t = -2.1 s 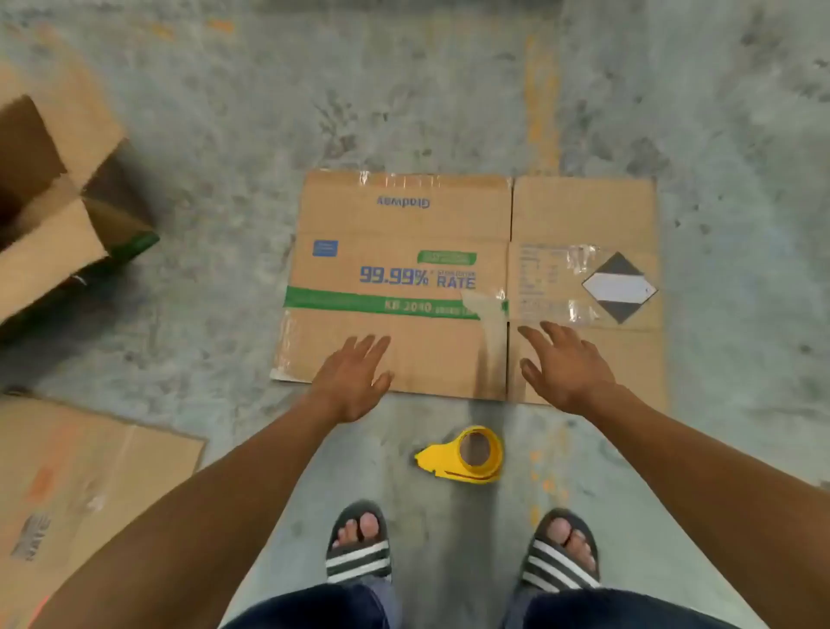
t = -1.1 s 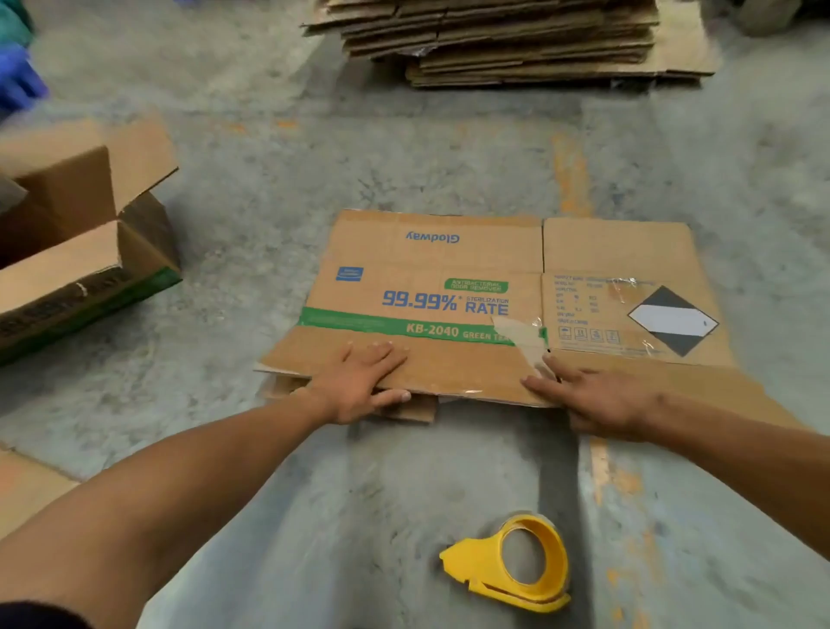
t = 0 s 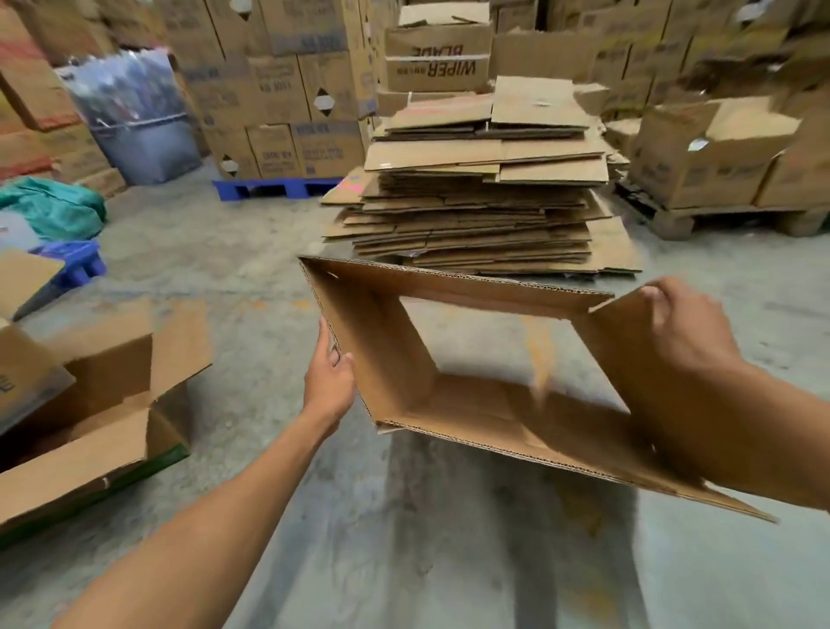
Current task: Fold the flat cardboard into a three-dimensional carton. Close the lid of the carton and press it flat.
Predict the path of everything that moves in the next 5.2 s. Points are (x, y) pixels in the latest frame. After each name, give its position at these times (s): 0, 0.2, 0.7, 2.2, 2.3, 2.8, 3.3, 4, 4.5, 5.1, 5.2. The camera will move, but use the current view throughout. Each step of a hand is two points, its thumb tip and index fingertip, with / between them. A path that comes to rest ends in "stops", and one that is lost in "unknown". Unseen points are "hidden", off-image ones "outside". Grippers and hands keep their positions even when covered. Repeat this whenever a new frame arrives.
brown cardboard carton with green stripe: (512, 376) (519, 342) (514, 403) (502, 424) (505, 435) (515, 448) (517, 468) (517, 458) (492, 439) (516, 442) (521, 443)
left hand: (348, 354)/(319, 317) (330, 313)/(316, 269) (314, 307)/(344, 279) (413, 450)/(406, 390) (409, 463)/(407, 412) (416, 474)/(412, 424) (445, 440)/(418, 456) (427, 369)/(420, 331) (395, 384)/(389, 354) (424, 391)/(408, 358) (423, 394)/(407, 361)
right hand: (649, 288)/(641, 294) (670, 230)/(663, 242) (664, 276)/(669, 285) (573, 371)/(603, 353) (585, 373)/(620, 356) (560, 309)/(561, 258) (538, 370)/(545, 367) (555, 347)/(566, 370) (573, 392)/(580, 364) (597, 389)/(602, 363) (596, 384)/(597, 364)

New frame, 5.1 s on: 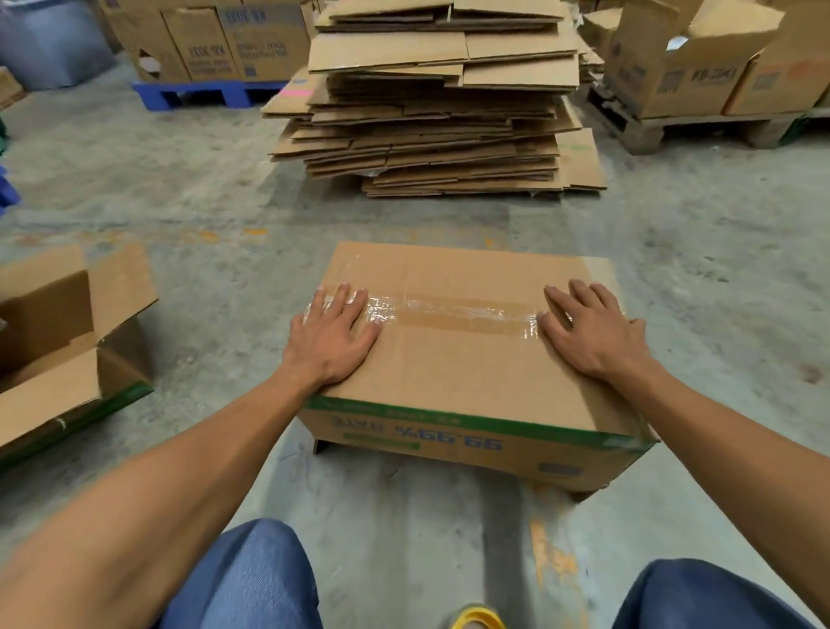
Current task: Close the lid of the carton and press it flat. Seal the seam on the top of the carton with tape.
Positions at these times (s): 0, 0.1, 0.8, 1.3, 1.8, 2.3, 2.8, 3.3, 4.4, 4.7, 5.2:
brown cardboard carton with green stripe: (469, 363) (475, 365) (451, 398) (408, 405) (404, 381) (410, 360) (440, 433) (472, 479) (481, 504) stops
yellow tape dispenser with clear tape: (476, 619) (476, 619) (476, 619) (476, 619) (476, 619) (476, 619) (476, 619) (476, 619) outside outside outside
left hand: (378, 320)/(362, 287) (377, 323)/(361, 291) (362, 350)/(337, 313) (331, 417)/(304, 369) (336, 384)/(318, 342) (339, 359)/(309, 324) (360, 406)/(337, 372) (390, 465)/(366, 418) (418, 489)/(405, 428) (412, 485)/(402, 428) (398, 480)/(398, 431)
right hand: (545, 310)/(553, 285) (544, 306)/(548, 286) (527, 316)/(531, 302) (458, 379)/(469, 336) (460, 351)/(473, 314) (470, 338)/(496, 307) (498, 387)/(524, 357) (551, 435)/(571, 403) outside outside outside

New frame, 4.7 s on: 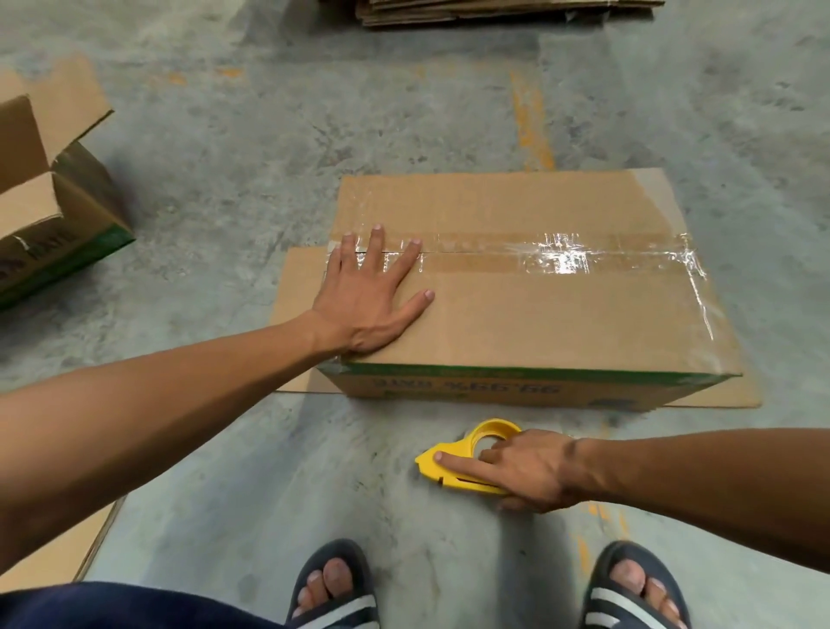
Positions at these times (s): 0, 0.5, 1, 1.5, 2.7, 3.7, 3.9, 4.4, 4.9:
yellow tape dispenser with clear tape: (475, 459) (459, 473) (520, 190) (621, 83) (609, 132) (452, 222) (457, 222) stops
left hand: (429, 290)/(415, 236) (411, 287)/(410, 241) (388, 263)/(397, 238) (456, 57)/(498, 156) (487, 147)/(494, 147) (326, 241)/(308, 243) (336, 247)/(316, 243) (340, 252)/(322, 245) (329, 241)/(323, 251)
right hand: (494, 498)/(436, 448) (439, 470)/(395, 436) (516, 110)/(467, 125) outside (651, 17)/(554, 54) (427, 212)/(409, 201) (434, 210)/(413, 198) (437, 216)/(416, 203) (432, 218)/(412, 206)

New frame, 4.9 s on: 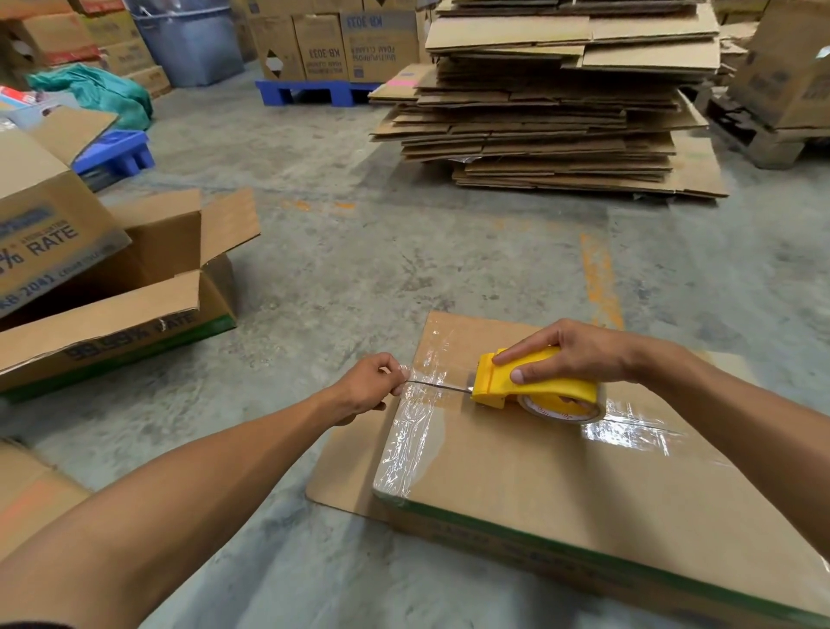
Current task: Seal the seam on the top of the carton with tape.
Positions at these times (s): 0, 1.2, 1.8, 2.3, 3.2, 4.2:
yellow tape dispenser with clear tape: (539, 386) (542, 387) (580, 401) (609, 408) (711, 431) outside
left hand: (409, 369)/(402, 377) (436, 390)/(406, 349) (483, 427)/(476, 365) (500, 429)/(489, 365) (590, 454)/(573, 379) outside/(749, 418)
right hand: (514, 375)/(494, 358) (516, 375)/(496, 358) (549, 398)/(525, 377) (571, 405)/(548, 386) (679, 427)/(645, 404) outside/(812, 439)

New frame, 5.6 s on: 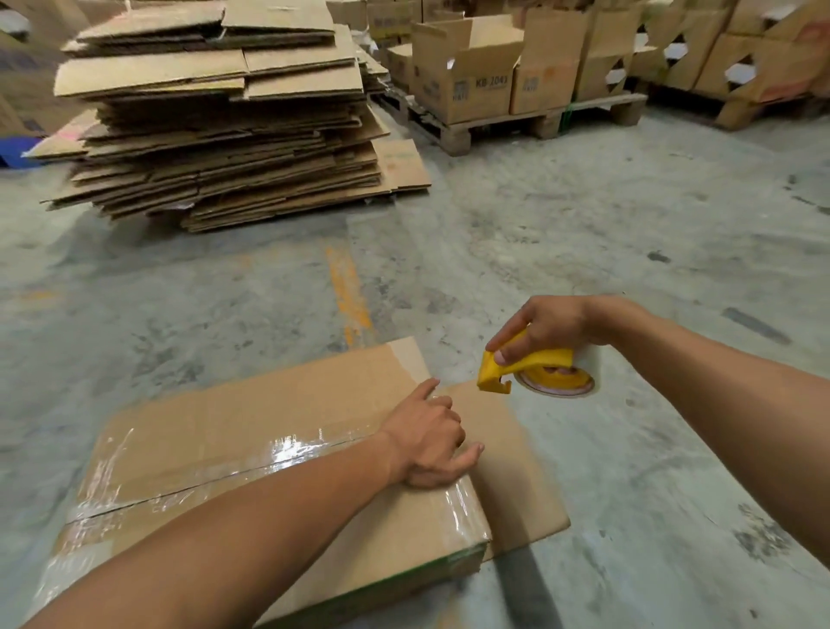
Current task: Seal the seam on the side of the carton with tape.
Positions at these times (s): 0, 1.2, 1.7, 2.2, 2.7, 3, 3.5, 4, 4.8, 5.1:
yellow tape dispenser with clear tape: (539, 367) (455, 325) (461, 386) (357, 423) (344, 426) (341, 429) (342, 429) (339, 432) (362, 602) (357, 580)
left hand: (481, 443)/(438, 451) (388, 323)/(388, 331) (336, 336)/(337, 342) (344, 331)/(343, 340) (344, 334)/(341, 343) (344, 338)/(340, 347) (345, 345)/(342, 331) (338, 323)/(357, 335) (350, 360)/(370, 343) (391, 457)/(427, 436)
right hand: (495, 359)/(487, 349) (436, 277)/(425, 274) (440, 356)/(430, 337) (329, 392)/(340, 363) (316, 397)/(330, 367) (310, 399)/(328, 368) (312, 399)/(327, 370) (305, 403)/(324, 372) (338, 555)/(351, 507) (333, 529)/(346, 483)

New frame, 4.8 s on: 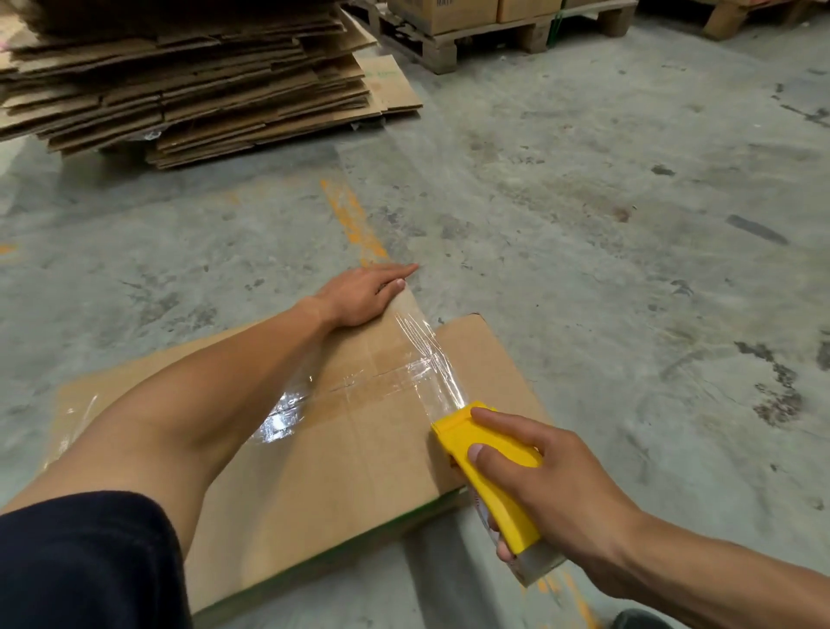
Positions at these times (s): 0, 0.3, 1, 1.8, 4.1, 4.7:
brown cardboard carton with green stripe: (279, 434) (279, 434) (280, 401) (293, 432) (392, 333) (401, 328)
yellow tape dispenser with clear tape: (499, 486) (490, 469) (486, 397) (558, 506) (461, 282) (546, 249)
left hand: (400, 282)/(414, 265) (472, 367)/(497, 347) (444, 301)/(459, 285) (484, 375)/(492, 350) (446, 309)/(448, 333) (453, 251)/(470, 263)
right hand: (468, 449)/(464, 408) (458, 427)/(455, 387) (462, 370)/(455, 338) (521, 461)/(512, 459) (454, 216)/(395, 221) (531, 190)/(516, 206)

